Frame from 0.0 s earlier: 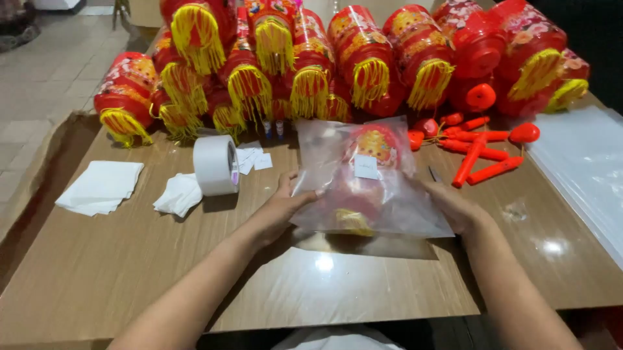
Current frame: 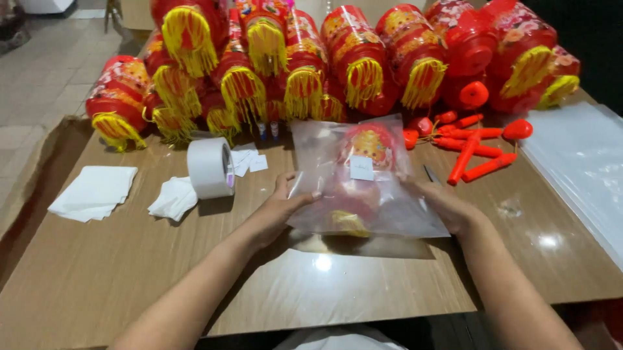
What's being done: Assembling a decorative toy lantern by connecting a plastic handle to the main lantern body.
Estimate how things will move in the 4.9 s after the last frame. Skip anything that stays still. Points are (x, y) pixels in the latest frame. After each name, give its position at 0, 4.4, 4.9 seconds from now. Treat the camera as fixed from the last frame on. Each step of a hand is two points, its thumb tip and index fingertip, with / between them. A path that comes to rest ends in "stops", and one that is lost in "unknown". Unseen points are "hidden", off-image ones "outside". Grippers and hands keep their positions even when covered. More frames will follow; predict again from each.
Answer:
left hand: (318, 193)/(301, 171) (327, 206)/(348, 221) (321, 201)/(343, 216)

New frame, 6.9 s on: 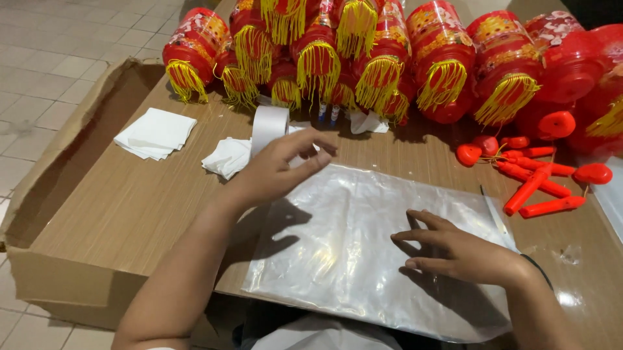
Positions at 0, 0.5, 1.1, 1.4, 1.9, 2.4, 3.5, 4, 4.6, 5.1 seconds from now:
empty clear plastic bag: (375, 251) (377, 262) (383, 258) (399, 248) (391, 249) stops
black-handled scissors: (521, 255) (521, 255) (527, 237) (535, 231) (521, 220) stops
small round red lantern with pink top: (357, 16) (357, 16) (357, 16) (357, 16) (357, 16) (357, 16) hidden hidden (480, 180) (449, 175)
left hand: (329, 159)/(337, 153) (310, 271)/(327, 225) (311, 268)/(327, 220) (325, 253)/(339, 210) (312, 120)/(314, 116) (336, 174)/(342, 162) (344, 182)/(349, 179) (344, 165)/(311, 114) (352, 179)/(344, 178) (347, 187)/(344, 162)
right hand: (409, 266)/(392, 241) (437, 271)/(415, 240) (516, 241)/(515, 227) (519, 232)/(520, 219) (433, 216)/(423, 191) (337, 12)/outside unknown

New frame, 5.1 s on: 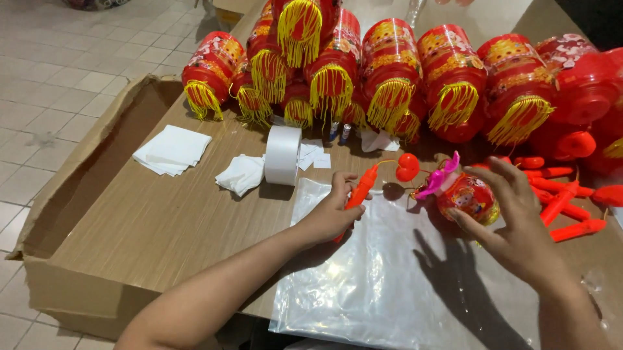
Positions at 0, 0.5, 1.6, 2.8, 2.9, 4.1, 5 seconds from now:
red plastic lantern handle with heart piece: (358, 197) (378, 226) (405, 238) (406, 246) (407, 242) (412, 239) (401, 232)
crumpled white tissue: (240, 174) (240, 174) (232, 141) (385, 204) (383, 200) (392, 204) (380, 204)
left hand: (362, 206)/(359, 181) (385, 233)/(391, 199) (229, 137)/(228, 129) (383, 202)/(383, 199) (380, 196)/(380, 195) (391, 209)/(391, 202) (386, 196)/(382, 190)
right hand: (456, 217)/(463, 175) (394, 210)/(380, 197) (419, 201)/(385, 205) (389, 226)/(387, 206) (388, 224)/(389, 204) (414, 204)/(391, 240) (410, 213)/(382, 208)

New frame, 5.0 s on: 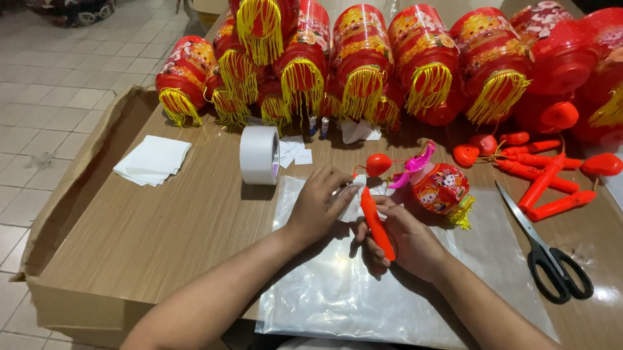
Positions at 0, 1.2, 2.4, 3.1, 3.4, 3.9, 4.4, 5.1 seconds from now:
red plastic lantern handle with heart piece: (376, 224) (377, 216) (380, 210) (369, 213) (369, 216) (373, 222) (385, 229) (370, 230)
crumpled white tissue: (353, 197) (357, 207) (381, 218) (364, 208) (362, 199) (361, 204) (394, 236) (370, 200)
left hand: (357, 189)/(354, 182) (357, 201)/(358, 193) (381, 230)/(375, 223) (365, 205)/(362, 202) (359, 197)/(357, 193) (362, 202)/(363, 195) (392, 243)/(390, 235) (359, 200)/(354, 199)
right hand: (382, 204)/(357, 201) (363, 228)/(365, 202) (383, 201)/(377, 195) (377, 207)/(376, 198) (371, 211)/(374, 198) (368, 223)/(371, 195) (397, 194)/(370, 194) (364, 220)/(361, 186)

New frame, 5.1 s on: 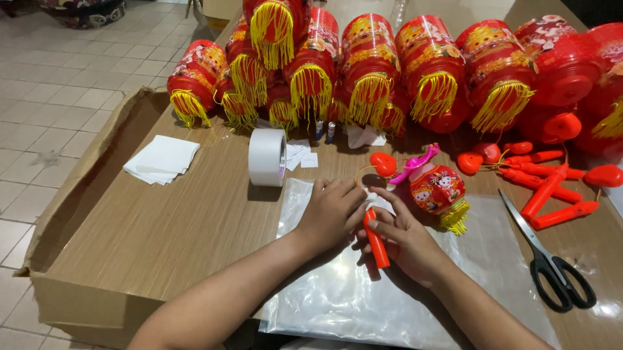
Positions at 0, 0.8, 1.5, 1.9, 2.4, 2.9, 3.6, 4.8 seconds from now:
red plastic lantern handle with heart piece: (375, 233) (385, 219) (394, 217) (392, 213) (367, 282) (372, 266) (388, 286) (414, 294)
crumpled white tissue: (376, 203) (390, 221) (403, 256) (395, 236) (337, 188) (351, 210) (366, 258) (351, 195)
left hand: (364, 203)/(360, 203) (385, 233)/(385, 224) (395, 255)/(393, 258) (391, 244)/(389, 237) (341, 174)/(335, 173) (360, 197)/(357, 192) (383, 250)/(383, 245) (355, 188)/(355, 184)
right hand: (369, 223)/(367, 190) (392, 212)/(381, 188) (396, 204)/(397, 196) (393, 200)/(396, 197) (376, 278)/(382, 267) (382, 215)/(387, 197) (384, 205)/(393, 197) (393, 206)/(412, 184)

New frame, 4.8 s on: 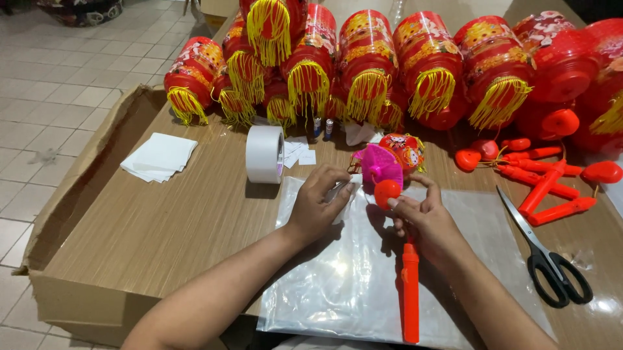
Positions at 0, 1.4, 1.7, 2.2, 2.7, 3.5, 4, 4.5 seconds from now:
red plastic lantern handle with heart piece: (411, 290) (405, 294) (406, 294) (407, 290) (402, 285) (408, 289) (395, 300) (385, 298)
crumpled white tissue: (349, 192) (357, 200) (373, 204) (370, 212) (365, 212) (365, 209) (379, 206) (382, 210)
left hand: (352, 184)/(352, 180) (359, 189)/(362, 184) (375, 202)/(375, 197) (374, 201)/(374, 199) (369, 199)/(369, 199) (366, 196)/(368, 193) (375, 211)/(376, 202) (375, 213)/(377, 206)
right hand: (391, 203)/(409, 180) (373, 215)/(382, 196) (373, 216)/(383, 197) (378, 210)/(388, 191) (377, 204)/(387, 189) (375, 215)/(386, 185) (367, 228)/(373, 180) (370, 226)/(378, 193)

